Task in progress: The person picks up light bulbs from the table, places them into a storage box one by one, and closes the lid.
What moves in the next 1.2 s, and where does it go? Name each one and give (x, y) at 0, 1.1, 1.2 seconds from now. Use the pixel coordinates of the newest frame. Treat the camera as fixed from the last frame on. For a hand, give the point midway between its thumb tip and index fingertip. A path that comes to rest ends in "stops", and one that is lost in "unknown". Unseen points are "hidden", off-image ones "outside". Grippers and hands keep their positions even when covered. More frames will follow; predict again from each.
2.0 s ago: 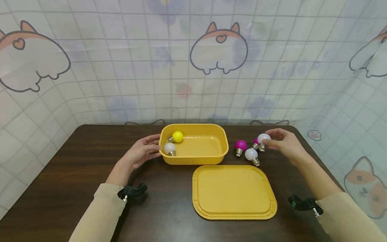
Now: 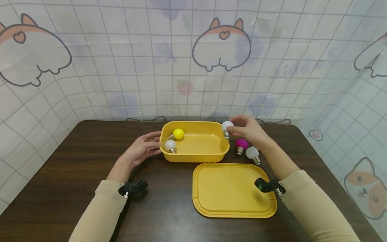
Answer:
white light bulb: (227, 128) (201, 131) (198, 131)
right hand: (226, 125) (200, 127) (198, 128)

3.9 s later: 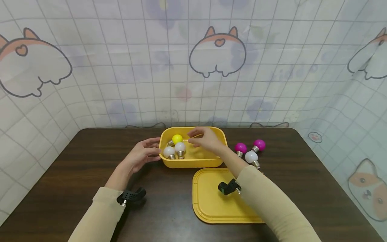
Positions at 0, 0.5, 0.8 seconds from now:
right hand: (188, 137) (204, 134) (213, 133)

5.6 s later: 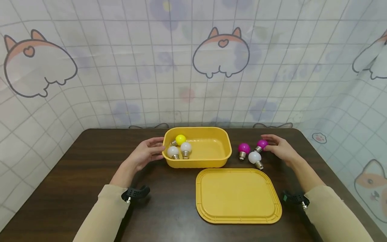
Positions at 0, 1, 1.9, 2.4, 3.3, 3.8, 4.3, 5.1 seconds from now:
magenta light bulb: (262, 145) (264, 145) (265, 138) (257, 134) (244, 130) (236, 128) (229, 126) (213, 130)
right hand: (259, 141) (260, 143) (261, 137) (255, 132) (243, 131) (234, 127) (228, 126) (213, 130)

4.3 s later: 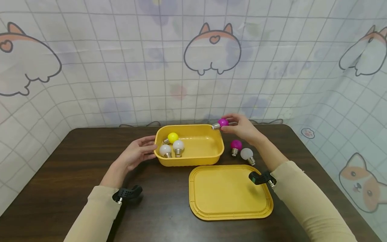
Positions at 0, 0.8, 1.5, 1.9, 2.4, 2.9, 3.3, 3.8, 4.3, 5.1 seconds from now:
magenta light bulb: (221, 124) (205, 128) (199, 130) (195, 132) (192, 134) (189, 136) stops
right hand: (220, 124) (205, 127) (197, 130) (195, 131) (192, 133) (189, 135) (188, 136) (191, 135) (195, 131) (210, 127)

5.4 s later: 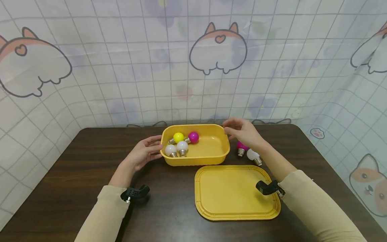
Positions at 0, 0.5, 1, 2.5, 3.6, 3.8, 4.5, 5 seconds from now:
white light bulb: (254, 156) (254, 156) (254, 156) (254, 156) (253, 155) (254, 155) (254, 150) (257, 144)
right hand: (222, 128) (230, 130) (237, 133) (252, 143) (248, 152) (248, 152) (250, 146) (252, 141)

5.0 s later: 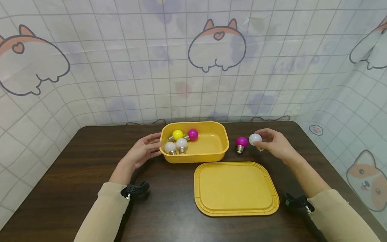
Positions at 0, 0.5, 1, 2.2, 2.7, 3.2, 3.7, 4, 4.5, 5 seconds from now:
white light bulb: (256, 141) (252, 138) (246, 135) (228, 132) (220, 133) (213, 135) (206, 137) (203, 137) (199, 138) (196, 139)
right hand: (251, 138) (247, 135) (242, 132) (225, 130) (216, 131) (209, 134) (204, 135) (201, 135) (197, 136) (194, 136)

